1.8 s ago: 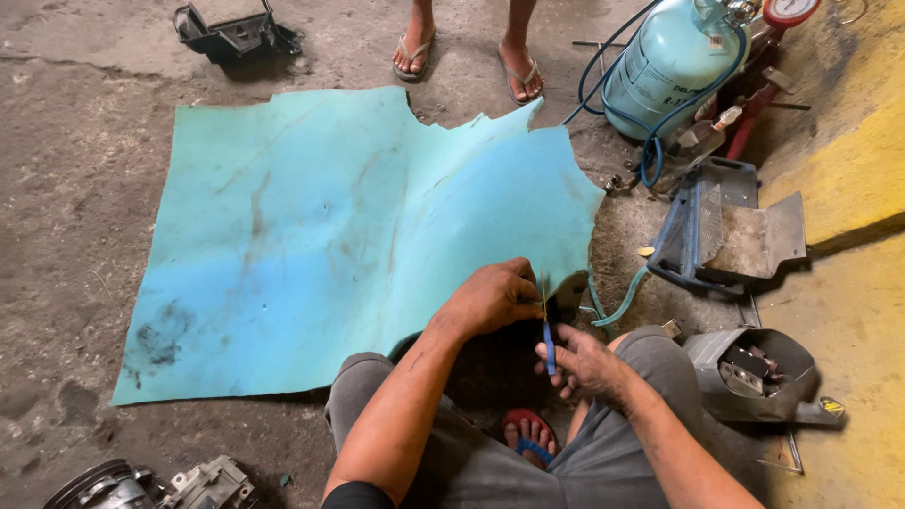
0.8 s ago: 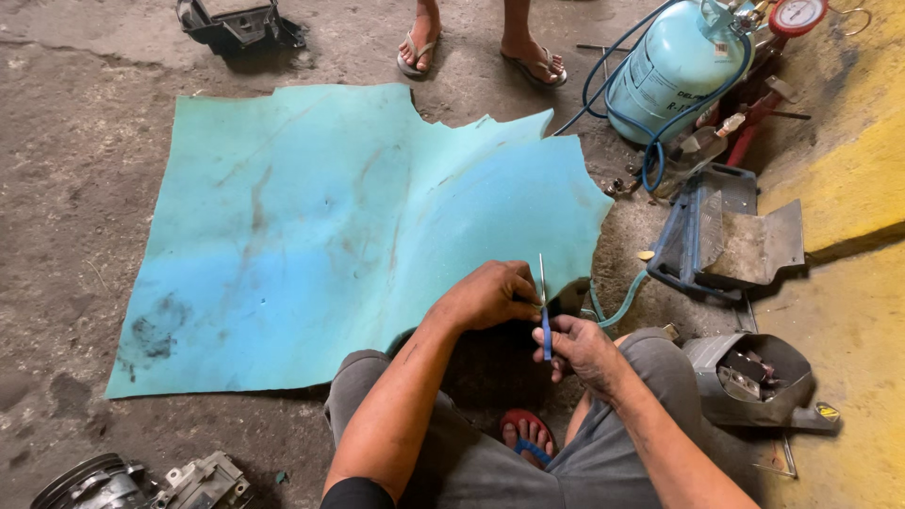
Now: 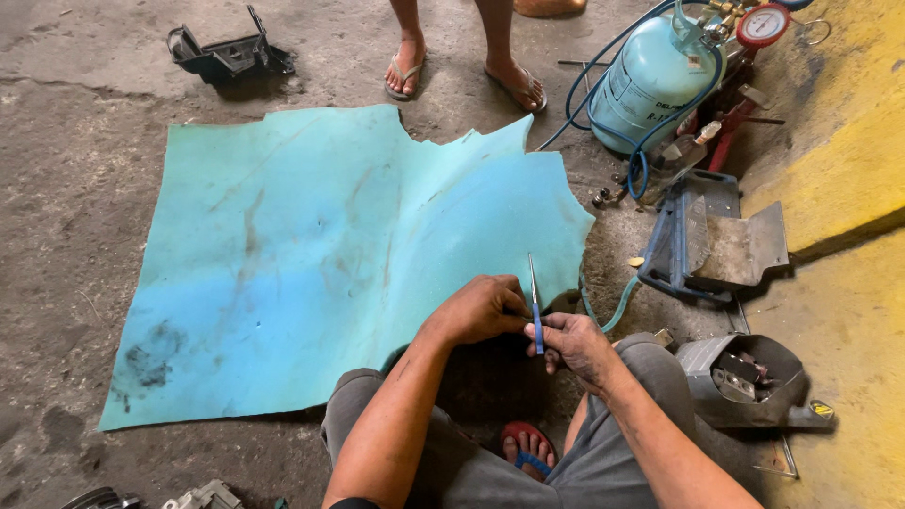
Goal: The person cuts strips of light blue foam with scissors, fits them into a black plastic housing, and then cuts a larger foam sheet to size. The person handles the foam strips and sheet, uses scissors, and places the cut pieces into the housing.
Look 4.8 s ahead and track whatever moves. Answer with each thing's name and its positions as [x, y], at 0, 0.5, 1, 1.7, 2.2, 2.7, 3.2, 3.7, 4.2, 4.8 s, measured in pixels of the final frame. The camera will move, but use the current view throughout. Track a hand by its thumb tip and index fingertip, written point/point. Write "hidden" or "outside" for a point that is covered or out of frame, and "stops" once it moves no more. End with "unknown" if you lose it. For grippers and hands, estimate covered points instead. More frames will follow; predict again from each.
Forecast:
blue-handled scissors: [536, 314] [538, 298] [541, 294] [545, 274] [544, 257] [543, 269] [541, 271] [540, 258] [538, 258] [536, 249]
left hand: [528, 330]/[527, 318] [528, 332]/[528, 319] [505, 324]/[521, 269] [504, 310]/[524, 272] [506, 309]/[527, 273] [503, 309]/[528, 275] [500, 309]/[527, 276] [498, 310]/[524, 277] stops
right hand: [532, 324]/[528, 334] [532, 307]/[535, 326] [537, 302]/[541, 317] [542, 285]/[543, 306] [544, 261]/[558, 290] [539, 280]/[534, 292] [535, 279]/[535, 295] [534, 269]/[536, 285] [531, 268]/[538, 285] [529, 259]/[538, 272]

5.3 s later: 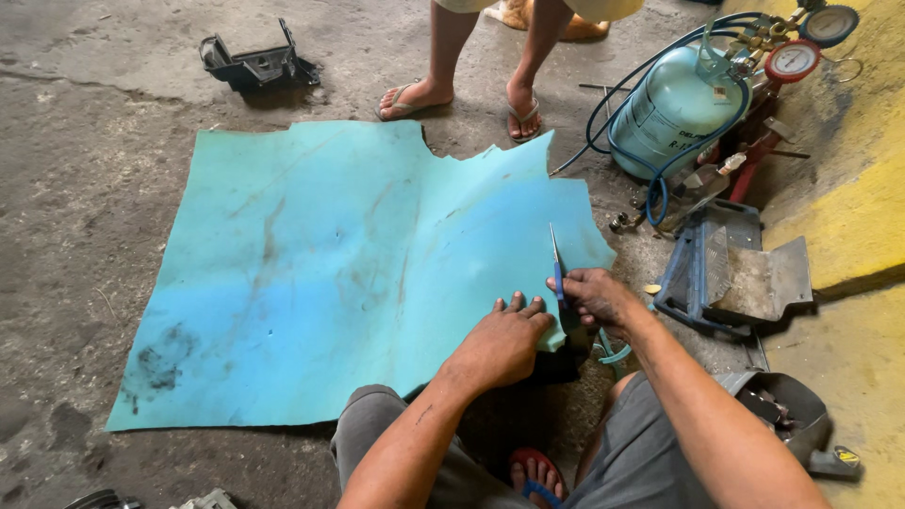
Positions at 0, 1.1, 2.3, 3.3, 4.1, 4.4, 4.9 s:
blue-handled scissors: [557, 270] [554, 247] [551, 226] [553, 221] [560, 230] [560, 227] [583, 250]
large light blue foam sheet: [351, 271] [349, 273] [348, 275] [352, 275] [355, 279] [355, 278] [329, 283]
left hand: [521, 348]/[548, 319] [523, 356]/[549, 327] [525, 361]/[550, 331] [524, 363]/[549, 333] [520, 361]/[543, 335] [521, 361]/[544, 335] [463, 295]/[471, 268]
right hand: [551, 279]/[560, 294] [548, 255]/[554, 271] [546, 234]/[555, 251] [545, 229]/[555, 245] [553, 231]/[563, 250] [552, 233]/[560, 249] [577, 251]/[575, 259]

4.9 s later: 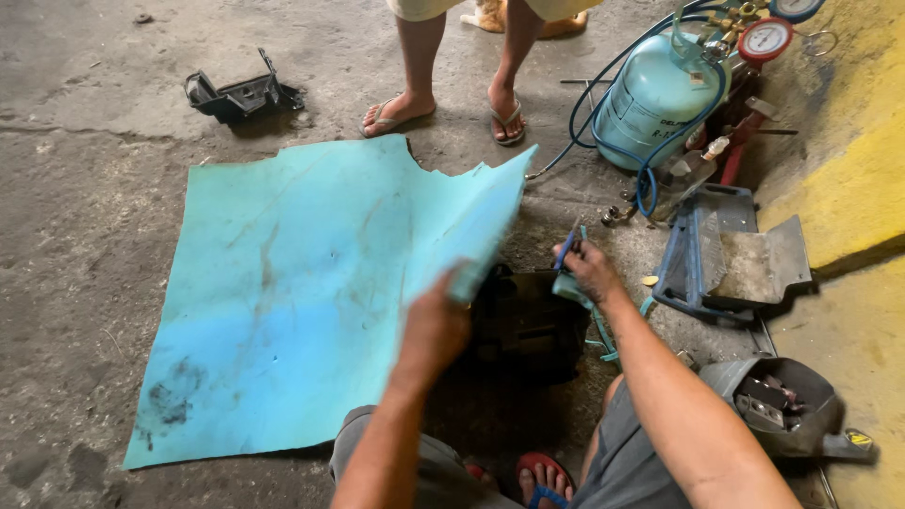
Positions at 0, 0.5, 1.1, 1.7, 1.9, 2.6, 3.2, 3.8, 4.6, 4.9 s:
blue-handled scissors: [567, 245] [549, 264] [557, 268] [582, 248] [596, 238] [525, 248] [503, 238] stops
large light blue foam sheet: [318, 300] [277, 306] [289, 299] [285, 282] stops
small irregular light blue foam piece: [570, 287] [586, 272] [577, 288] [584, 286] [575, 277] [451, 299] [435, 274] [457, 270] [427, 249] [454, 257]
left hand: [446, 302]/[452, 274] [164, 360]/[95, 359] [368, 349]/[352, 357] [587, 281]/[566, 285] [583, 286]/[578, 273] [444, 272]/[438, 262] [423, 258]/[418, 240] [443, 263]/[424, 238] [413, 242]/[406, 224] [448, 266]/[435, 231]
right hand: [560, 246]/[561, 254] [543, 284]/[559, 266] [555, 286]/[566, 272] [580, 245]/[577, 253] [593, 235]/[592, 243] [521, 269]/[523, 247] [494, 258]/[504, 243] stops

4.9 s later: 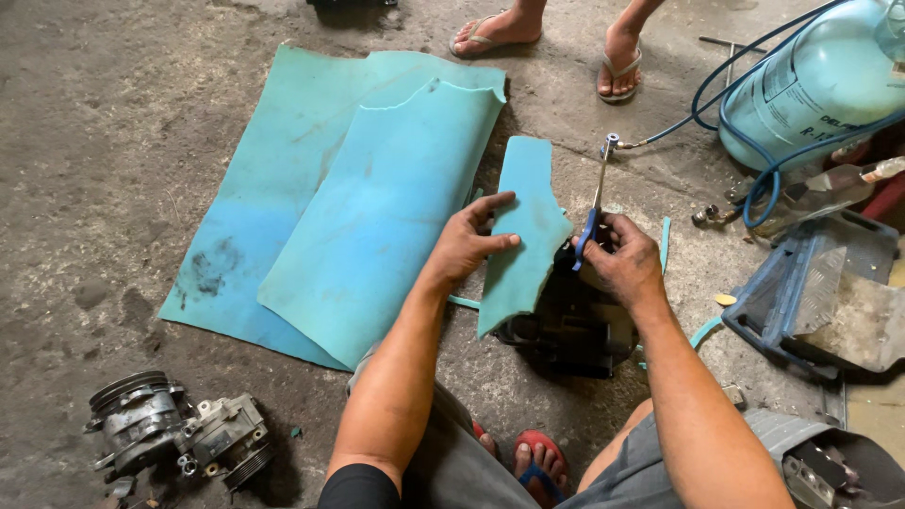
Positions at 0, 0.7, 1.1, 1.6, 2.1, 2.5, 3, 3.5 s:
blue-handled scissors: [591, 222] [607, 217] [589, 228] [548, 261] [551, 255] stops
small irregular light blue foam piece: [525, 230] [485, 182] [480, 208] [460, 192] [461, 194] [459, 195] [456, 195] [468, 197]
left hand: [516, 240]/[510, 194] [494, 205]/[456, 172] [535, 236]/[530, 214] [509, 207]/[510, 198] [520, 212]/[520, 201] [520, 211]/[521, 203] [518, 210]/[519, 202] [529, 220]/[532, 213]
right hand: [577, 241]/[594, 220] [585, 236]/[590, 209] [576, 241]/[583, 214] [541, 285]/[539, 263] stops

